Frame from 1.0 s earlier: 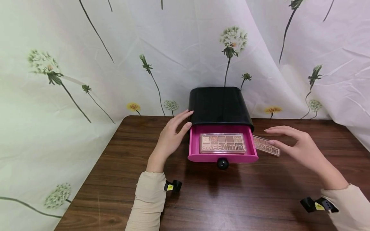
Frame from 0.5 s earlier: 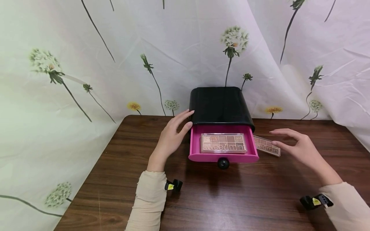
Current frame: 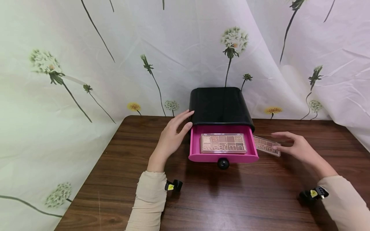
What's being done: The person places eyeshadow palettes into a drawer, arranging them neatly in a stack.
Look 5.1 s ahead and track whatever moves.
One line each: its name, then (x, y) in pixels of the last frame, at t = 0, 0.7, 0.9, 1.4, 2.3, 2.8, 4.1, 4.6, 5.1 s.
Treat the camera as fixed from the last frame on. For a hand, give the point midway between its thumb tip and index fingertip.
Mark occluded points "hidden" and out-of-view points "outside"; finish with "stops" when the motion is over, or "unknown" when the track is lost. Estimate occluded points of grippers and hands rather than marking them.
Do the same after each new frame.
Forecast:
clear-cased pink eyeshadow palette: (266, 146) (266, 146) (266, 146) (266, 146) (270, 144) (273, 145) (285, 145) (279, 145) (265, 142)
right hand: (264, 140) (261, 145) (259, 146) (258, 147) (265, 146) (267, 148) (286, 151) (277, 150) (265, 147)

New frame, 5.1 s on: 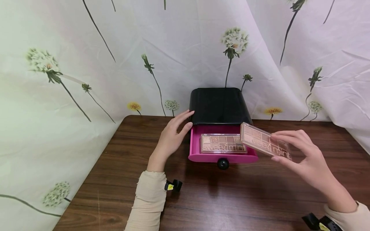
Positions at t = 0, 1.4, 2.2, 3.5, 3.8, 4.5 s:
clear-cased pink eyeshadow palette: (265, 142) (229, 139) (224, 140) stops
right hand: (264, 147) (228, 143) (223, 145) (228, 146) (231, 156) (219, 167)

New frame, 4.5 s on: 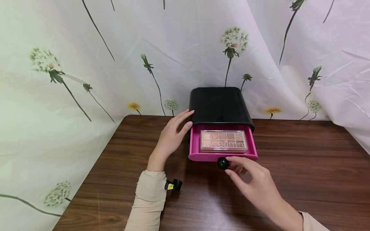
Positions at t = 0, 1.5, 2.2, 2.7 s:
clear-cased pink eyeshadow palette: (224, 141) (223, 132) (222, 128) hidden
pink drawer with black knob: (223, 147) (223, 141) (222, 136) hidden
right hand: (219, 166) (217, 154) (216, 145) unknown

